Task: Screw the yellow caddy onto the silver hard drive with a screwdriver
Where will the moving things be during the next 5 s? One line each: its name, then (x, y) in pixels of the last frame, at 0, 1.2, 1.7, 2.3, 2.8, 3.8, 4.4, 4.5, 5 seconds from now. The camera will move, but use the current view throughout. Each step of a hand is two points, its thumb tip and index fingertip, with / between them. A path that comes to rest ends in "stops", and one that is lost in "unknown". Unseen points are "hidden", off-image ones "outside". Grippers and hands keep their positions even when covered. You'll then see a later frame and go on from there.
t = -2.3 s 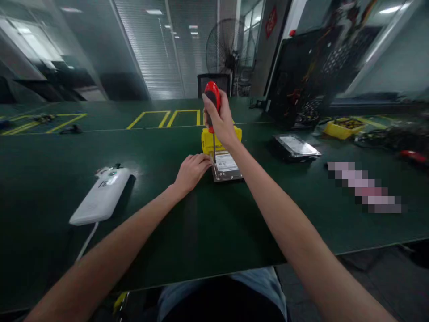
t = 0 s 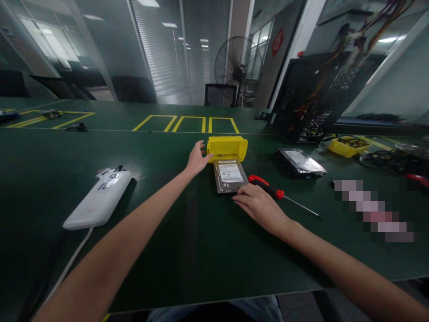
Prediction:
left hand: (212, 155)/(205, 140) (206, 156)/(206, 156) (205, 159)/(206, 156) (205, 160)/(206, 156) (205, 161)/(207, 157) (205, 161)/(206, 154) (207, 153)/(207, 154) (206, 152)/(207, 153) (202, 151)/(198, 144)
right hand: (239, 203)/(232, 200) (217, 153)/(216, 154) (217, 154)/(217, 154) (219, 155)/(217, 155) (220, 156)/(218, 155) (216, 165)/(216, 164) (215, 174)/(216, 174) (215, 174)/(216, 174) (218, 173)/(214, 171)

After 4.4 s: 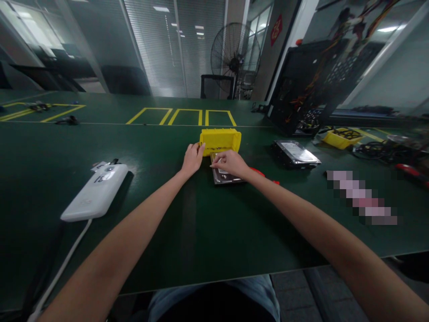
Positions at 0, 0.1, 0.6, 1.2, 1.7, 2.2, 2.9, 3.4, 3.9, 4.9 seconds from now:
left hand: (203, 145)/(204, 147) (203, 144)/(204, 146) (198, 143)/(194, 136) (200, 178)/(203, 174) (206, 175)/(212, 175) (208, 168)/(212, 169) (212, 162)/(213, 162) (207, 162)/(209, 161) (209, 167)/(209, 165) (208, 165)/(209, 165)

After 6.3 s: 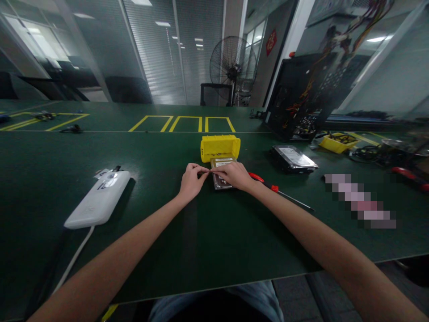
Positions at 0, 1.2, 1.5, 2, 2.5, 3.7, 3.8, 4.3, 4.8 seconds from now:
red and black screwdriver: (273, 188) (273, 188) (273, 188) (273, 188) (273, 188) (218, 128) (217, 130) (222, 134) (222, 134)
left hand: (207, 173)/(209, 171) (208, 173)/(209, 172) (208, 173)/(209, 173) (208, 174)/(209, 173) (208, 173)/(209, 172) (215, 177)/(214, 170) stops
right hand: (216, 172)/(210, 169) (219, 175)/(212, 170) (219, 175)/(211, 170) (219, 176)/(211, 171) (233, 158)/(228, 151) (214, 121)/(218, 87) (214, 123)/(218, 91) (219, 125)/(224, 97) (219, 126)/(223, 98)

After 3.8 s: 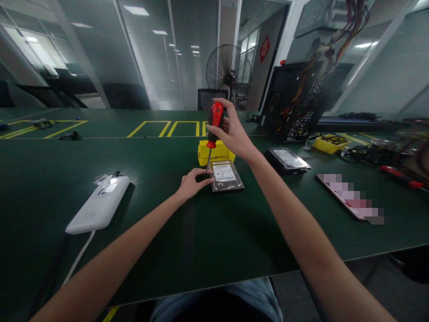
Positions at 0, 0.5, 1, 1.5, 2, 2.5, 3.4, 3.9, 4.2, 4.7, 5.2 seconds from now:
right hand: (210, 129)/(213, 100) (215, 131)/(219, 105) (215, 132)/(218, 105) (209, 134)/(214, 108) (200, 122)/(200, 106) (208, 113)/(201, 106) (210, 112)/(204, 109) (207, 118)/(207, 110) (213, 111)/(204, 108) (202, 119)/(208, 114) (212, 112)/(205, 108)

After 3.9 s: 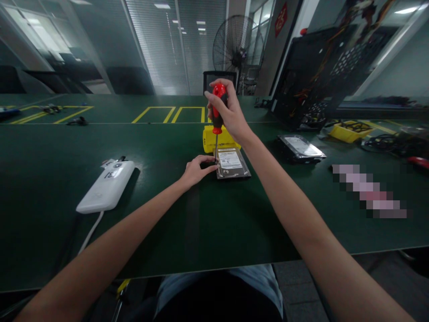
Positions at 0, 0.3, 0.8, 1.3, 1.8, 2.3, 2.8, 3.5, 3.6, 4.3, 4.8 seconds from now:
right hand: (211, 93)/(211, 84) (218, 85)/(208, 83) (206, 94)/(212, 90) (217, 86)/(209, 82) (209, 92)/(212, 86) (210, 89)/(211, 84) (216, 85)/(208, 80) (212, 88)/(212, 82) (213, 90)/(212, 85) (216, 85)/(219, 90) (216, 87)/(214, 89)

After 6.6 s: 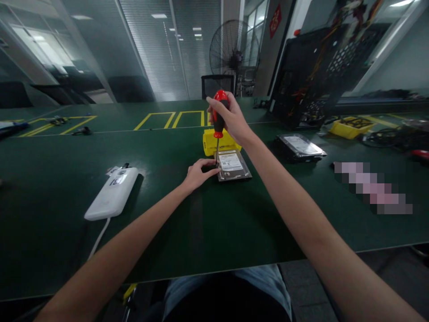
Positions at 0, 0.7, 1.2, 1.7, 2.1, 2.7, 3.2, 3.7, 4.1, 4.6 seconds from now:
right hand: (209, 97)/(212, 97) (214, 90)/(213, 94) (221, 87)/(207, 92) (220, 88)/(212, 93) (213, 93)/(214, 100) (212, 91)/(208, 88) (218, 88)/(208, 90) (212, 91)/(208, 94) (212, 91)/(209, 90) (215, 90)/(209, 94)

